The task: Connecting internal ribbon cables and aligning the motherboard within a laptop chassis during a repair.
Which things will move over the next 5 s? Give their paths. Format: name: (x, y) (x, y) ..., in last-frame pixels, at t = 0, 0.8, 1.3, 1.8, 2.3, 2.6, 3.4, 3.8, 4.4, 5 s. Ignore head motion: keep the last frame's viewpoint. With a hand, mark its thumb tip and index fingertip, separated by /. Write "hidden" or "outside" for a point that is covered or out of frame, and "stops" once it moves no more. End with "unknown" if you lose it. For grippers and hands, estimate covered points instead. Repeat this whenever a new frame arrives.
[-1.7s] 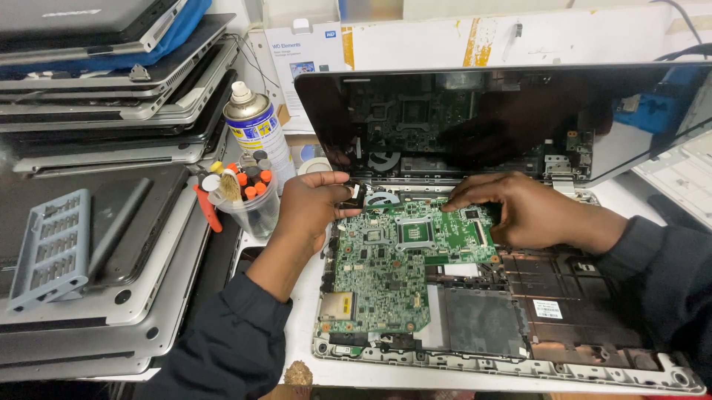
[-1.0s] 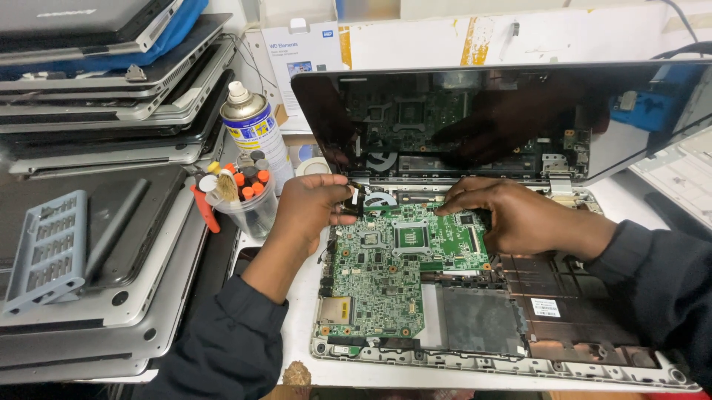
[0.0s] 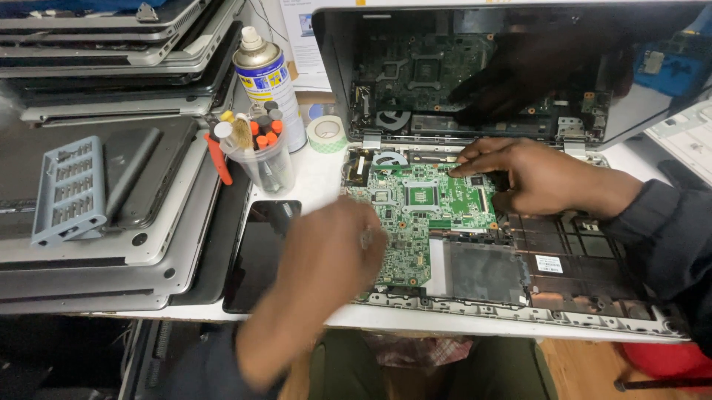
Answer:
left hand: (374, 232)/(374, 240) (416, 348)/(394, 289) (395, 339)/(394, 317) (391, 341)/(393, 309) (341, 212)/(316, 169) (320, 186)/(333, 164) (431, 269)/(385, 195) (430, 253)/(381, 193) (419, 253)/(380, 191) (425, 254)/(383, 191)
right hand: (503, 196)/(448, 173) (506, 190)/(454, 174) (502, 202)/(452, 176) (503, 201)/(452, 180) (504, 200)/(454, 186) (505, 203)/(456, 189) (586, 186)/(543, 162) (580, 199)/(567, 196) (562, 192)/(555, 172) (563, 191)/(558, 174)

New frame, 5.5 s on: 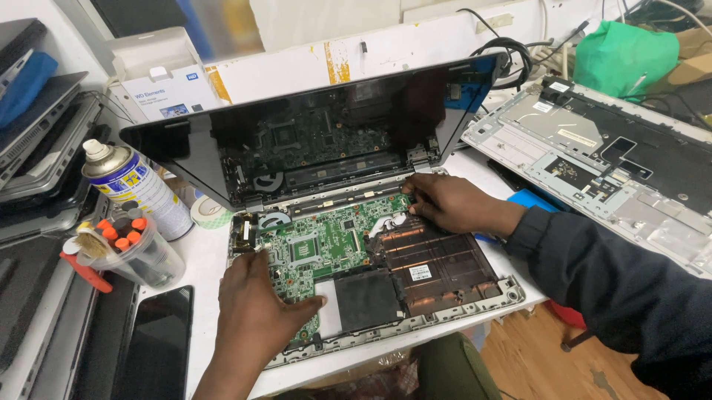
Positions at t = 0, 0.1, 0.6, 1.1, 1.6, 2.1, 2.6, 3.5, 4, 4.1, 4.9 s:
green laptop motherboard: (300, 262) (301, 262) (301, 262) (300, 263) (303, 263) (317, 261) (325, 252) (326, 250) (322, 244) stops
left hand: (322, 299)/(261, 252) (323, 299)/(262, 252) (319, 297)/(265, 251) (318, 300)/(265, 252) (321, 282)/(272, 242) (320, 281)/(307, 218) (330, 280)/(334, 225) (326, 277)/(338, 223) (323, 270)/(336, 207) (324, 269)/(336, 206) (324, 269)/(335, 201)
right hand: (412, 209)/(408, 195) (413, 208)/(409, 194) (413, 209)/(409, 193) (412, 212)/(407, 199) (405, 215)/(399, 195) (404, 210)/(399, 192) (406, 210)/(399, 196) (436, 179)/(426, 172) (424, 208)/(419, 208) (423, 207)/(416, 206) (418, 214)/(412, 205)

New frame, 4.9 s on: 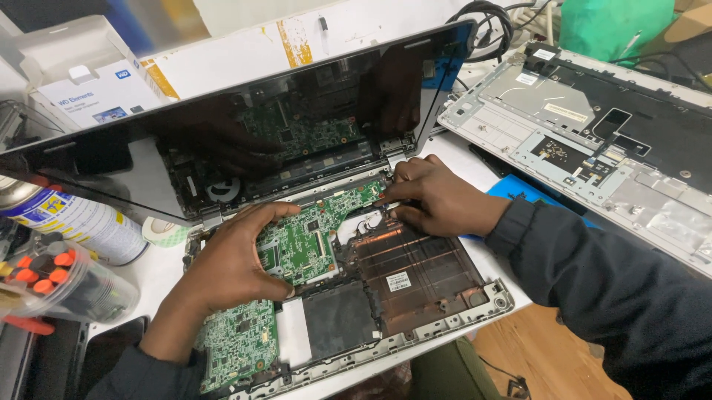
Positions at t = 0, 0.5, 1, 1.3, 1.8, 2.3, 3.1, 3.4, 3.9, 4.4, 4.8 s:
green laptop motherboard: (284, 259) (288, 264) (286, 263) (288, 266) (252, 287) (255, 284) (258, 286) (259, 282) (305, 257) stops
left hand: (286, 291)/(295, 210) (290, 295)/(301, 229) (288, 296)/(298, 218) (292, 301)/(300, 219) (197, 284)/(197, 227) (232, 302)/(190, 218) (205, 297)/(192, 243) (214, 296)/(178, 248) (327, 287)/(323, 213) (328, 287)/(321, 219) (327, 287)/(327, 219)
right hand: (392, 216)/(384, 205) (402, 205)/(400, 195) (396, 207)/(396, 198) (399, 197)/(391, 196) (382, 217)/(369, 203) (384, 216)/(374, 201) (384, 211)/(368, 200) (380, 209)/(375, 203) (380, 209)/(369, 190) (381, 211)/(370, 191) (384, 206)/(368, 185)

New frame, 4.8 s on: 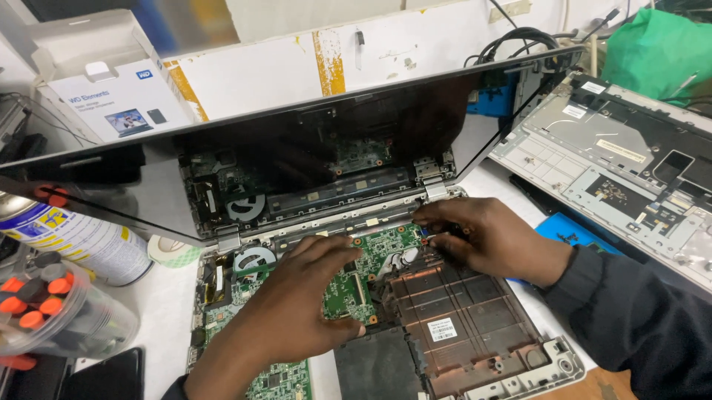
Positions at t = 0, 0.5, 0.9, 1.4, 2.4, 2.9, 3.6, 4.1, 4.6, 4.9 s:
green laptop motherboard: (337, 293) (338, 294) (336, 296) (337, 290) (337, 302) (341, 299) (332, 320) (340, 318) (326, 315) (324, 313)
left hand: (361, 331)/(362, 251) (360, 331)/(358, 239) (360, 330)/(355, 240) (366, 326)/(356, 238) (364, 333)/(362, 247) (363, 332)/(353, 242) (385, 263)/(362, 245) (380, 261)/(361, 247) (392, 264)/(364, 236) (385, 262)/(367, 236)
right hand: (430, 242)/(413, 217) (427, 246)/(408, 217) (423, 252)/(405, 225) (428, 244)/(408, 228) (427, 249)/(412, 231) (425, 259)/(404, 227) (412, 252)/(396, 217) (428, 237)/(412, 222) (443, 229)/(438, 223) (449, 228)/(436, 226)

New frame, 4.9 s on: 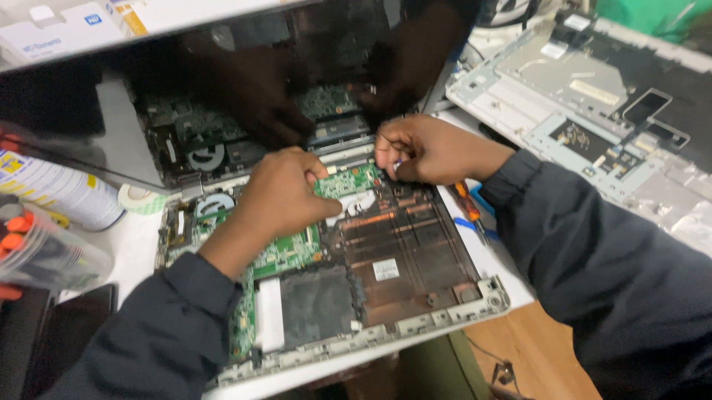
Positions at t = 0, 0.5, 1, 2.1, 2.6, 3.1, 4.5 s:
green laptop motherboard: (273, 253) (272, 240) (273, 240) (246, 261) (257, 249) (254, 237) (262, 254)
left hand: (336, 208)/(321, 183) (329, 200)/(324, 174) (334, 190)/(332, 178) (249, 293)/(241, 214) (258, 281)/(270, 199) (246, 271)/(273, 188) (267, 288)/(273, 202)
right hand: (397, 173)/(385, 171) (371, 192)/(369, 155) (379, 191)/(368, 154) (374, 199)/(360, 177) (374, 195)/(357, 175) (361, 187)/(347, 164) (375, 204)/(363, 186)

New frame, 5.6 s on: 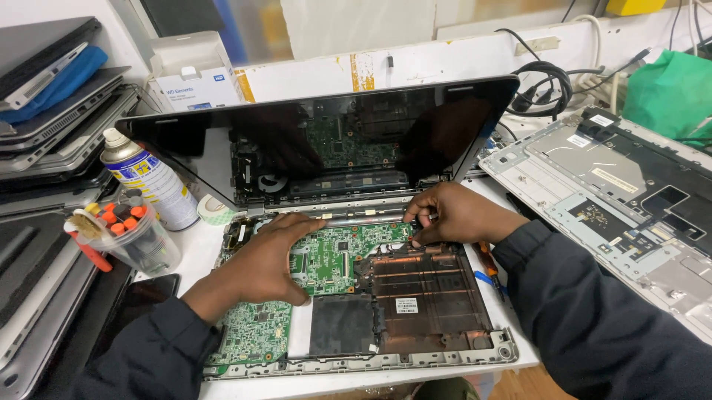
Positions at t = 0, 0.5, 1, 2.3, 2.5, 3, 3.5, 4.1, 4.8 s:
green laptop motherboard: (305, 268) (298, 266) (279, 283) (275, 270) (273, 272) (267, 268) (267, 267) (270, 268) (273, 267)
left hand: (304, 300)/(321, 222) (302, 302)/(312, 230) (205, 382)/(205, 293) (218, 353)/(192, 292) (218, 356)/(187, 294) (213, 350)/(196, 305) (217, 347)/(199, 303) (225, 351)/(190, 301) (233, 352)/(204, 308)
right hand: (415, 242)/(406, 223) (421, 244)/(414, 227) (414, 247)/(409, 228) (423, 214)/(410, 204) (415, 215)/(409, 204) (408, 205)/(398, 194) (409, 209)/(397, 195) (412, 204)/(398, 191) (413, 200)/(402, 179)

